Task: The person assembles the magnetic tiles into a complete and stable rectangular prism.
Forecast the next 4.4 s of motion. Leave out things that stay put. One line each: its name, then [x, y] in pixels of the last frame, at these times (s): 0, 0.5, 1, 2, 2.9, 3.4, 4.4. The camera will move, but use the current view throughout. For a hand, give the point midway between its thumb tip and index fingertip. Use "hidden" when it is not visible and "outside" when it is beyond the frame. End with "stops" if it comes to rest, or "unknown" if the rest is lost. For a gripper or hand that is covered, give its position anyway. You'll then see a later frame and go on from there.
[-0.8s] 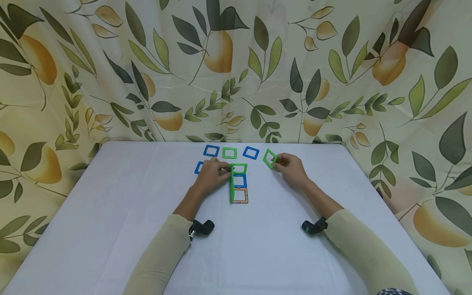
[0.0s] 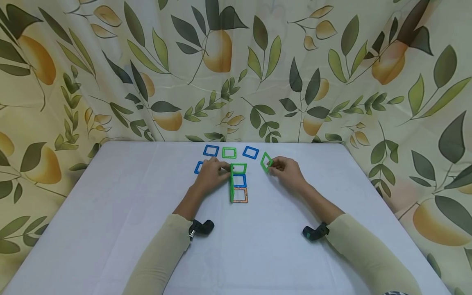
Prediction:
green square magnetic tile: [266, 162] [263, 165] [260, 169] [254, 174] [248, 176] stops
right hand: [277, 167] [274, 171] [270, 176] [262, 183] [256, 183] [254, 183] [261, 175]

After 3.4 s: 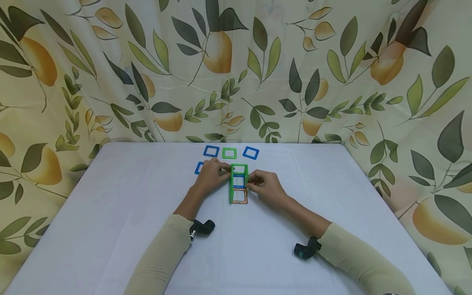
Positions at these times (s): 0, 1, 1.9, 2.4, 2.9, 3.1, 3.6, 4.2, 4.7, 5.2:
right hand: [254, 183] [262, 176] [265, 161] [267, 156] stops

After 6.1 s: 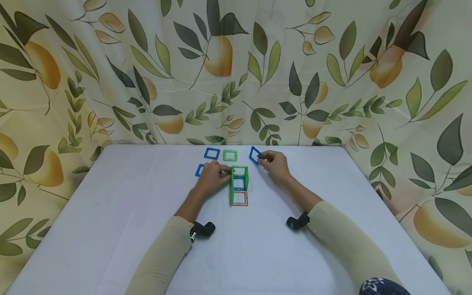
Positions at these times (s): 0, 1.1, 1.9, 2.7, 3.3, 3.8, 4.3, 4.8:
blue square magnetic tile: [255, 156] [258, 162] [258, 171] [258, 180] [255, 186] [253, 189] [250, 191] [248, 192]
right hand: [267, 159] [266, 168] [266, 178] [266, 189] [264, 195] [261, 199] [259, 200] [257, 201]

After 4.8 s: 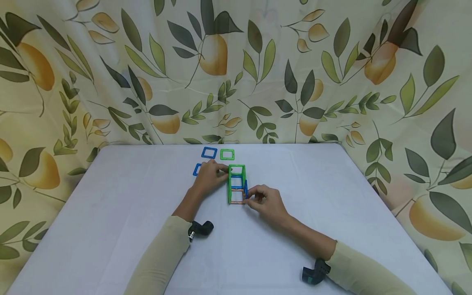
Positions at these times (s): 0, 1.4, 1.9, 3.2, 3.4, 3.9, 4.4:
green square magnetic tile: [244, 175] [244, 175] [245, 176] [252, 182] [252, 182] [251, 185] [249, 185]
blue square magnetic tile: [246, 191] [245, 194] [244, 194] [239, 193] [239, 192] [236, 193] [234, 190]
left hand: [238, 172] [238, 171] [238, 170] [212, 170] stops
right hand: [254, 199] [260, 177] [257, 173] [261, 175] [261, 175] [264, 177] [264, 177]

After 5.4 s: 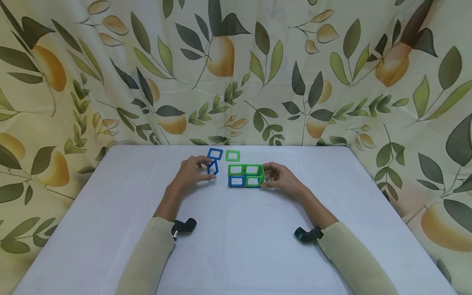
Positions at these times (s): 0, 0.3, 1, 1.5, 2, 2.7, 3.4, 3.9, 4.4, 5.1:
blue square magnetic tile: [212, 168] [213, 169] [216, 170] [219, 171] [222, 173] [225, 174] stops
left hand: [223, 169] [223, 169] [226, 170] [228, 171] [232, 172] [234, 174] [235, 174] [231, 170] [228, 163] [225, 157]

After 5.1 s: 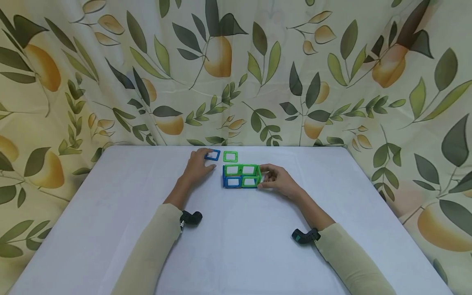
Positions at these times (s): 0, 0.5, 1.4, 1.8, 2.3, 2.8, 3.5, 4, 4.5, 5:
blue square magnetic tile: [212, 155] [213, 154] [213, 156] [213, 156] [213, 158] [214, 157] [218, 154] [225, 156] [230, 159] [230, 164]
left hand: [222, 158] [223, 155] [221, 155] [221, 156] [221, 157] [223, 157] [228, 155] [233, 157] [238, 160] [238, 164]

